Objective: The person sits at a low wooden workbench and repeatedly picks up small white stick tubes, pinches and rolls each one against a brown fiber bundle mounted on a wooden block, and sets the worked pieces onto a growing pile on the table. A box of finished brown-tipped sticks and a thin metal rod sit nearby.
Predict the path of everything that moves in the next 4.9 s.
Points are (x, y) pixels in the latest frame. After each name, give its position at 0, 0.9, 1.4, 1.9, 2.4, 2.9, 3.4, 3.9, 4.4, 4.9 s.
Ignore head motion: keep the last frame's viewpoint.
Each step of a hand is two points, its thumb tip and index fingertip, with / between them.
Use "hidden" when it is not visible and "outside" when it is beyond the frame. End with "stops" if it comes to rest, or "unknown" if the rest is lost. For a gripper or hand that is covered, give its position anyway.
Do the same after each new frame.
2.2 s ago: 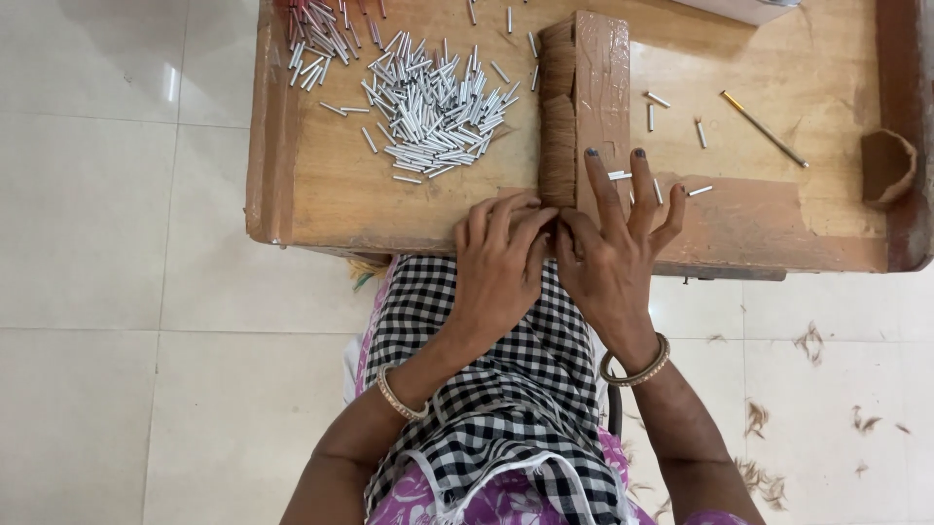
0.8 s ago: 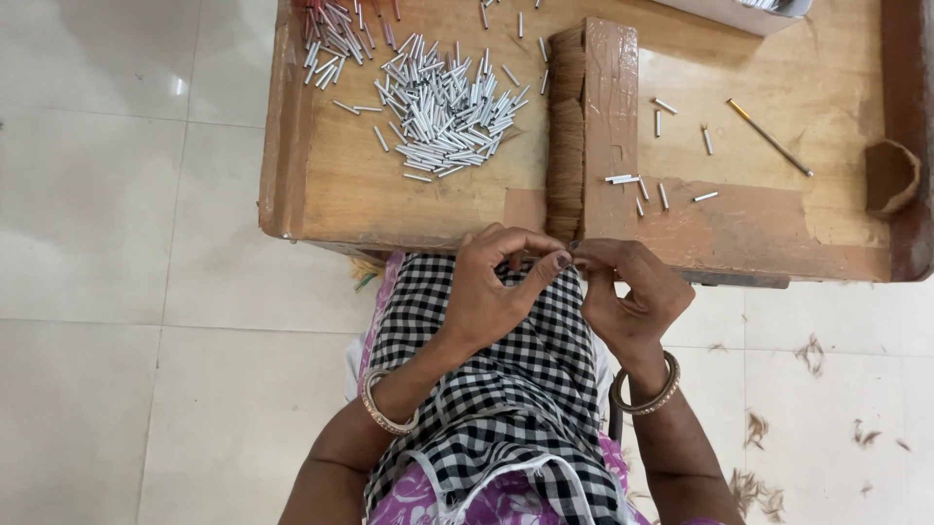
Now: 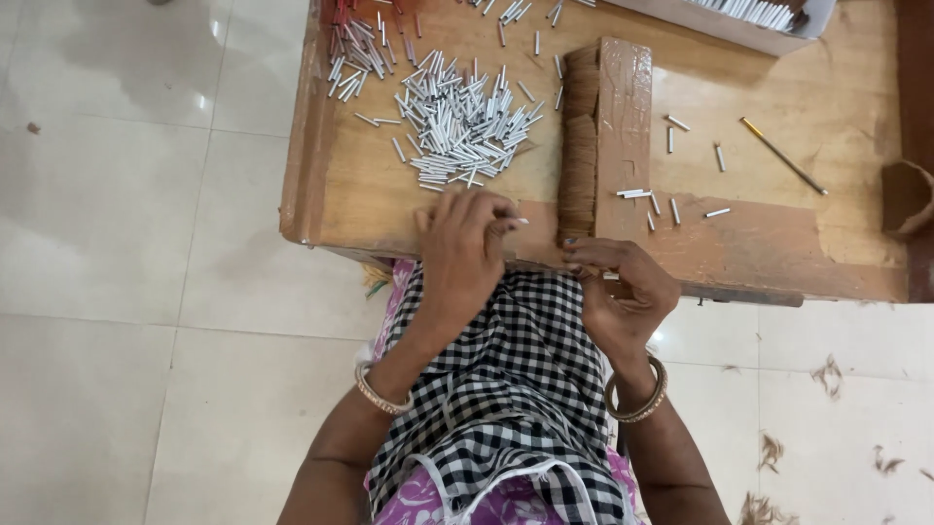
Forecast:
small white tube: (517, 220) (553, 256) (549, 256) (566, 286) (614, 233) (667, 174) stops
small white tube: hidden (464, 199) (464, 199) (464, 199) (464, 199) (464, 199) (464, 199) (464, 199) (513, 238) (556, 267)
left hand: (505, 217)/(503, 213) (532, 253)/(535, 245) (531, 251)/(529, 247) (546, 274)/(551, 268) (555, 249)/(552, 200) (568, 234)/(566, 215) (577, 251)/(573, 244) (563, 269)/(561, 264) (495, 237)/(498, 230) (542, 261)/(541, 258)
right hand: (588, 262)/(576, 253) (584, 260)/(574, 244) (574, 263)/(563, 234) (600, 276)/(591, 276) (578, 230)/(579, 220) (592, 241)/(595, 233) (596, 258)/(597, 241) (588, 269)/(577, 258) (569, 262)/(563, 256) (591, 264)/(580, 261)

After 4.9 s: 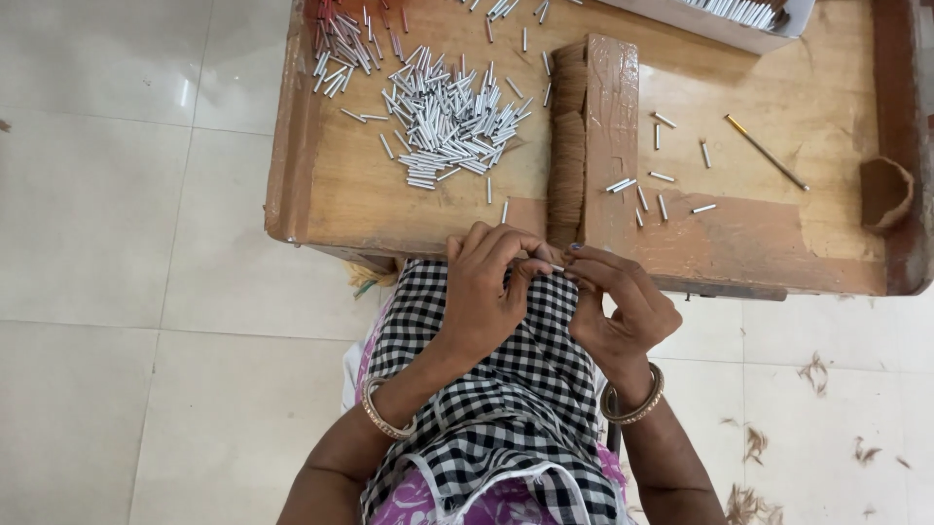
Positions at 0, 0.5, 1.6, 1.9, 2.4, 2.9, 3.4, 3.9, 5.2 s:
small white tube: (555, 267) (540, 255) (550, 267) (563, 275) (589, 249) (616, 222) (645, 192) stops
small white tube: (505, 210) (505, 210) (505, 210) (505, 210) (505, 210) (505, 210) (505, 210) (505, 210) (565, 268)
left hand: (540, 260)/(539, 258) (533, 252)/(530, 249) (535, 260)/(537, 265) (542, 268)/(544, 272) (557, 276)/(544, 216) (557, 238)/(559, 217) (572, 243)/(576, 235) (569, 254)/(573, 252) (547, 264)/(549, 265)
right hand: (589, 264)/(578, 260) (574, 266)/(561, 249) (577, 273)/(571, 265) (591, 276)/(579, 274) (595, 235)/(604, 223) (573, 234)/(579, 225) (593, 254)/(603, 250) (611, 257)/(598, 251) (593, 263)/(588, 265)

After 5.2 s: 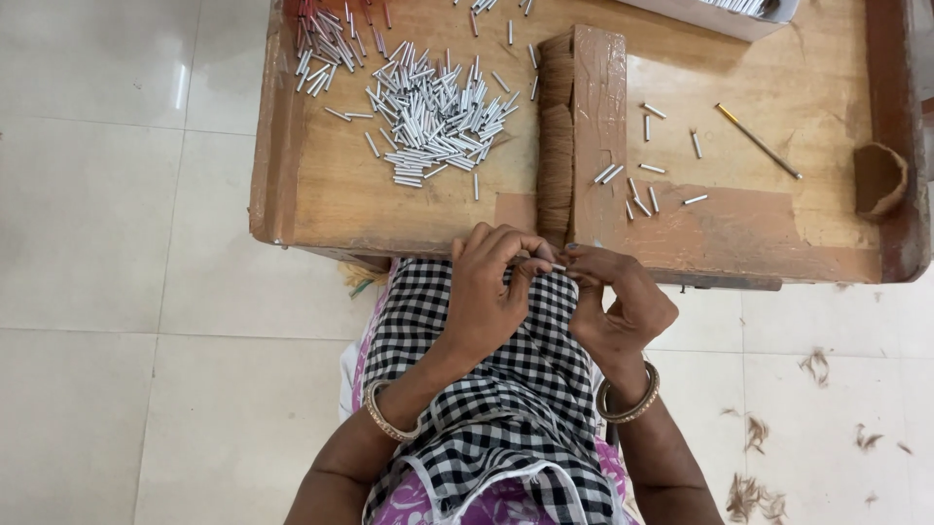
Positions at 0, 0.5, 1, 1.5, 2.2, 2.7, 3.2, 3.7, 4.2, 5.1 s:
small white tube: (556, 265) (542, 257) (543, 256) (552, 272) (618, 186) stops
small white tube: hidden hidden hidden hidden hidden hidden hidden hidden (505, 211) (541, 257)
left hand: (539, 262)/(541, 263) (522, 252)/(524, 250) (519, 250)/(522, 254) (532, 261)/(533, 267) (539, 260)/(539, 214) (547, 239)/(549, 223) (564, 249)/(558, 243) (546, 262)/(541, 258) (491, 212)/(488, 208) (521, 246)/(523, 247)
right hand: (585, 260)/(579, 262) (571, 262)/(560, 245) (572, 262)/(564, 235) (578, 270)/(571, 264) (562, 237)/(563, 228) (572, 241)/(577, 234) (578, 263)/(591, 232) (575, 261)/(563, 251) (583, 257)/(572, 250) (575, 256)/(563, 247)

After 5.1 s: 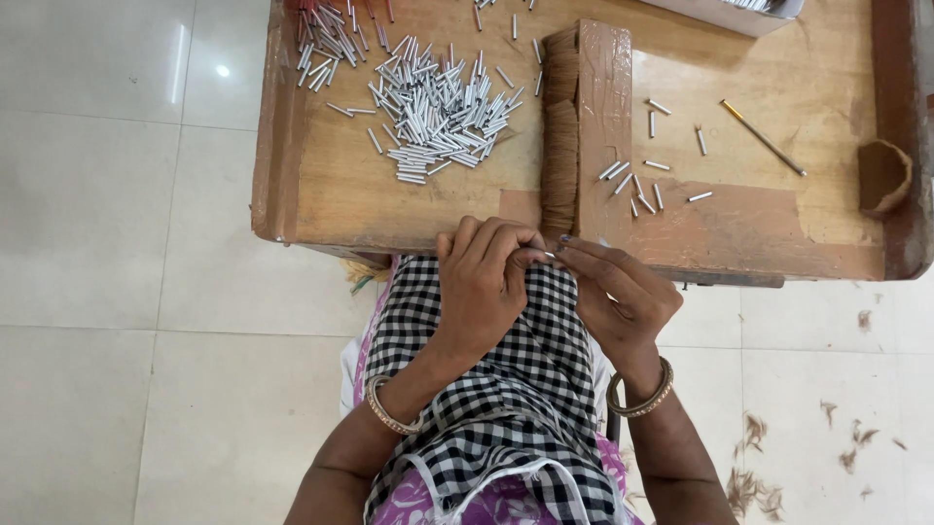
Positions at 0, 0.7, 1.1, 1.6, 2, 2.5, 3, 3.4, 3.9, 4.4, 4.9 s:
small white tube: (547, 255) (541, 249) (530, 245) (525, 251) (546, 264) (547, 269) (555, 279) (569, 274) (627, 203) stops
left hand: (527, 244)/(529, 245) (515, 245)/(519, 241) (515, 248)/(520, 244) (511, 250)/(514, 248) (531, 256)/(532, 256) (521, 261)/(530, 269) (523, 270)/(534, 278) (542, 278)/(548, 271) (546, 262)/(542, 210) (552, 239)/(553, 221) (567, 249)/(562, 241)
right hand: (581, 255)/(570, 246) (566, 259)/(558, 224) (550, 288)/(548, 274) (550, 279)/(554, 266) (570, 264)/(561, 254) (571, 270)/(567, 255) (567, 285)/(572, 265) (580, 280)/(578, 279) (570, 235)/(572, 229) (574, 238)/(581, 229) (583, 257)/(601, 231)

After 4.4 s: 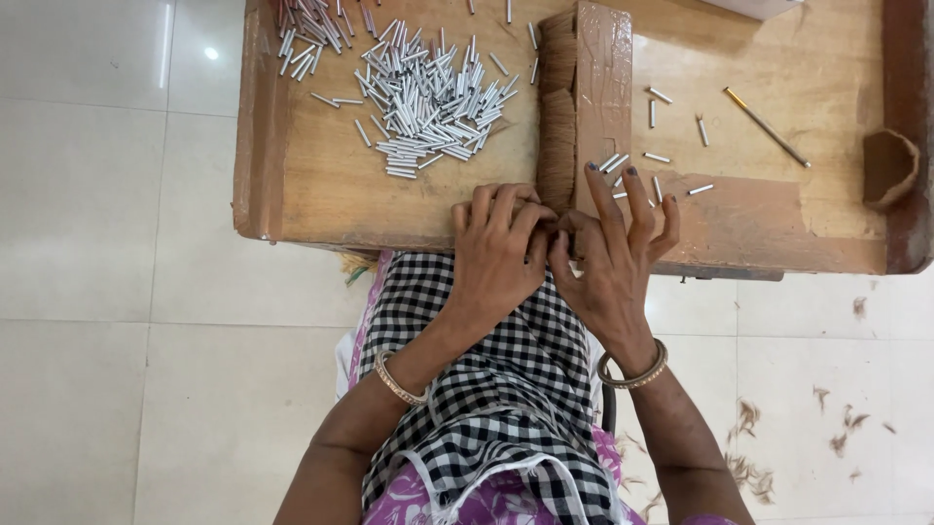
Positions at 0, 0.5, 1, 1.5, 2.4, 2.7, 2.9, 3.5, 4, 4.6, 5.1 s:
small white tube: hidden hidden hidden hidden (539, 259) (533, 256) (526, 253) (521, 254) (529, 265) (543, 288) (543, 298)
left hand: (542, 233)/(543, 215) (556, 245)/(551, 236) (550, 266)/(546, 256) (432, 178)/(424, 173) (518, 250)/(521, 250) (520, 246)/(515, 243) (514, 245)/(510, 242) (511, 255)/(512, 248) (508, 259)/(516, 256) (511, 278)/(522, 280) (518, 290)/(527, 293)
right hand: (565, 231)/(572, 223) (573, 252)/(591, 227) (580, 251)/(572, 247) (577, 253)/(560, 246) (575, 253)/(564, 255) (564, 256)/(554, 242) (556, 259)/(542, 240) (543, 253)/(534, 249) (556, 266)/(542, 254) (569, 287)/(555, 279) (576, 298)/(562, 292)

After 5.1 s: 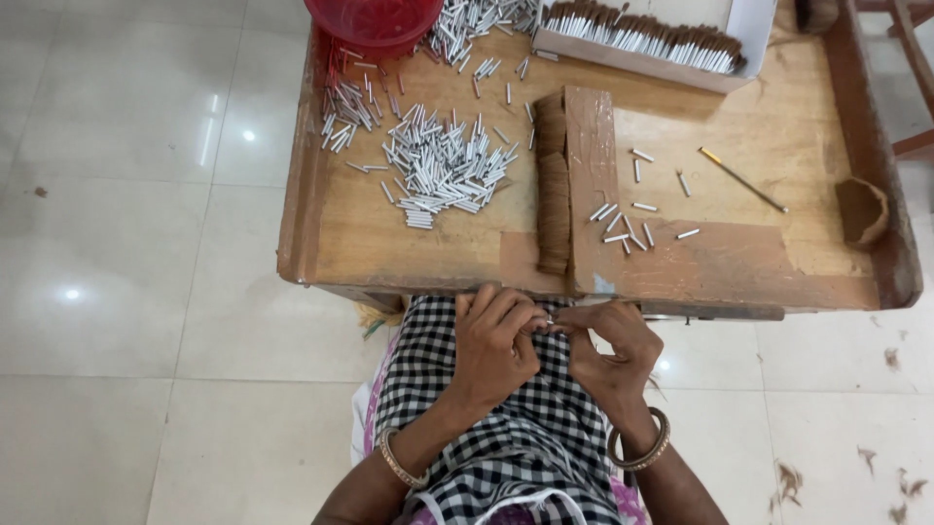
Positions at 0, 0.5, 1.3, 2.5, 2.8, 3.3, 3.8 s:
small white tube: (549, 321) (637, 196) stops
small white tube: hidden hidden hidden hidden (444, 242) (539, 293) (533, 286)
left hand: (526, 316)/(534, 318) (545, 313)/(523, 254) (544, 267)/(548, 242) (473, 256)/(467, 250) (437, 241)/(435, 236) (524, 288)/(525, 286) (512, 280)/(512, 274)
right hand: (579, 321)/(565, 315) (564, 275)/(566, 267) (584, 276)/(592, 273) (567, 283)/(551, 282) (552, 286)/(538, 284) (557, 289)/(559, 285) (559, 287)/(547, 271)

